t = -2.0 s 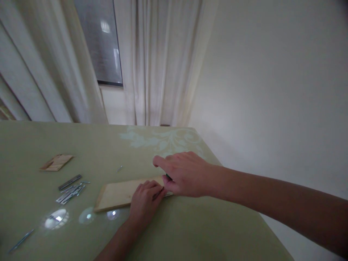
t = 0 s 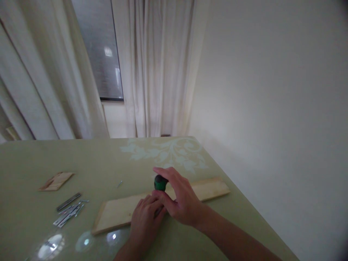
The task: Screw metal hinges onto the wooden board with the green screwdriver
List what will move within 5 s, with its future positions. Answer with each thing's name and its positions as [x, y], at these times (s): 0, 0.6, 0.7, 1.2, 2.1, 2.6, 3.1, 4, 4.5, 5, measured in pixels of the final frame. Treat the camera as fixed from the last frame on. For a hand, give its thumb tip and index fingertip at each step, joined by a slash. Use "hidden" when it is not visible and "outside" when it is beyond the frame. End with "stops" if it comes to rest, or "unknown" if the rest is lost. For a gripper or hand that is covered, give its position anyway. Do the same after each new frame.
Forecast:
green screwdriver: [160, 184] [166, 182] [167, 183] [171, 181] [174, 183] [171, 179] [170, 185] [170, 188] stops
small metal hinge: [163, 212] [168, 212] [169, 212] [171, 209] [171, 209] [170, 208] [165, 210] [165, 210] [167, 208] [167, 207]
right hand: [157, 192]/[152, 175] [161, 186]/[160, 173] [160, 186]/[160, 174] [169, 182]/[166, 171] [172, 183]/[167, 172] [166, 185]/[166, 171] [169, 189]/[164, 175] [171, 191]/[164, 180] [173, 189]/[166, 178] [175, 189]/[165, 178]

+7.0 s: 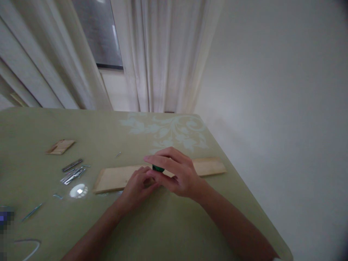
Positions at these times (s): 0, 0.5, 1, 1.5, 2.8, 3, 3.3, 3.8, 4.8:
green screwdriver: [158, 168] [156, 171] [161, 160] [161, 164] [161, 164] [161, 164] [161, 164] [161, 165] hidden
right hand: [151, 174]/[143, 161] [153, 175]/[142, 162] [155, 166]/[150, 151] [155, 172]/[152, 158] [156, 173]/[150, 160] [156, 173]/[150, 160] [158, 172]/[149, 161] [159, 173]/[150, 159] [167, 160]/[161, 161]

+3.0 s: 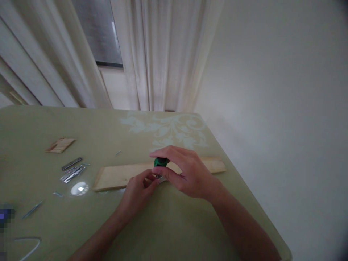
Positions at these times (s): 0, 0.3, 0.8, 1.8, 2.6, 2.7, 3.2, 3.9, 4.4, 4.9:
green screwdriver: [160, 163] [160, 163] [161, 164] hidden [160, 167] [159, 167] [194, 182] [188, 189] hidden hidden
small metal hinge: [162, 179] [161, 179] [162, 179] [162, 176] [154, 172] [153, 172] [146, 169] [142, 169] [144, 161] [145, 164]
left hand: [157, 179]/[158, 179] [159, 179]/[160, 177] [159, 179]/[159, 177] [158, 176]/[159, 176] [151, 171]/[150, 170] [150, 171]/[149, 170] [144, 170]/[144, 174] [138, 166]/[138, 170] [138, 161]/[143, 157] [141, 162]/[143, 158]
right hand: [156, 171]/[150, 159] [157, 171]/[149, 159] [159, 171]/[149, 158] [167, 159]/[161, 159] [155, 170]/[158, 171] [154, 170]/[157, 171] [148, 170]/[151, 170] [144, 174]/[147, 174] [148, 165]/[148, 166] [148, 167]/[148, 169]

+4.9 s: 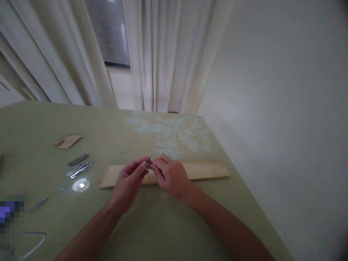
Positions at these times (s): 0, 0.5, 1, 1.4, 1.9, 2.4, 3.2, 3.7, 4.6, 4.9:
green screwdriver: hidden hidden hidden [194, 190] [182, 181] [174, 174] stops
small metal hinge: [150, 165] [149, 166] [151, 167] [151, 169] [152, 167] [167, 182] [165, 182] stops
left hand: [147, 163]/[147, 158] [145, 165]/[146, 161] [147, 166]/[146, 162] [150, 166]/[148, 165] [145, 168]/[143, 168] [145, 166]/[142, 167] [162, 183]/[162, 180] stops
right hand: [153, 167]/[153, 170] [150, 169]/[152, 172] [153, 169]/[155, 172] [152, 170]/[154, 171] [154, 167]/[157, 170] [167, 177]/[171, 182] [168, 178]/[173, 182] [169, 181]/[168, 179] stops

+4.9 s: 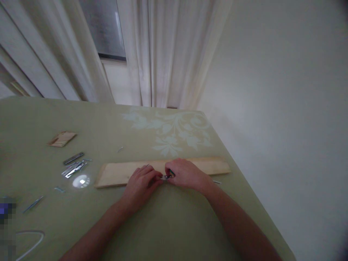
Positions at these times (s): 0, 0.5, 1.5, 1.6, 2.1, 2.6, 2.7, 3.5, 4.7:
green screwdriver: [172, 173] [172, 172] [171, 172] [171, 172] [171, 172] [170, 172] [176, 166] [177, 159] [168, 158]
small silver screw: hidden [146, 165] [158, 172] [159, 173] [161, 175] stops
left hand: [161, 180]/[162, 179] [139, 167]/[136, 169] [155, 171]/[156, 172] [156, 173]/[159, 174] [157, 174]/[160, 179] [161, 176]/[164, 177] stops
right hand: [169, 178]/[169, 176] [170, 179]/[169, 177] [169, 179]/[169, 176] [168, 180]/[169, 176] [168, 180]/[168, 176] [167, 179]/[168, 175] [167, 173]/[168, 166] [178, 145]/[179, 152] [172, 148]/[163, 154]

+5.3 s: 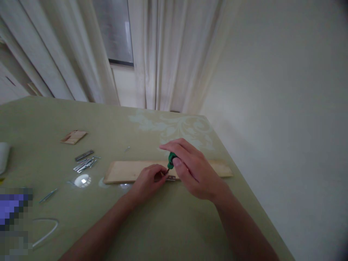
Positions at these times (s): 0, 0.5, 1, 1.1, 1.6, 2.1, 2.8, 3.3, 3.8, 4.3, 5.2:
right hand: [172, 160]/[159, 151] [176, 162]/[160, 149] [172, 162]/[160, 152] [171, 161]/[159, 148] [169, 162]/[157, 149] [170, 159]/[162, 148] [170, 164]/[163, 151] [167, 168]/[162, 153] [169, 166]/[161, 155] [169, 168]/[161, 153] [175, 166]/[164, 147]

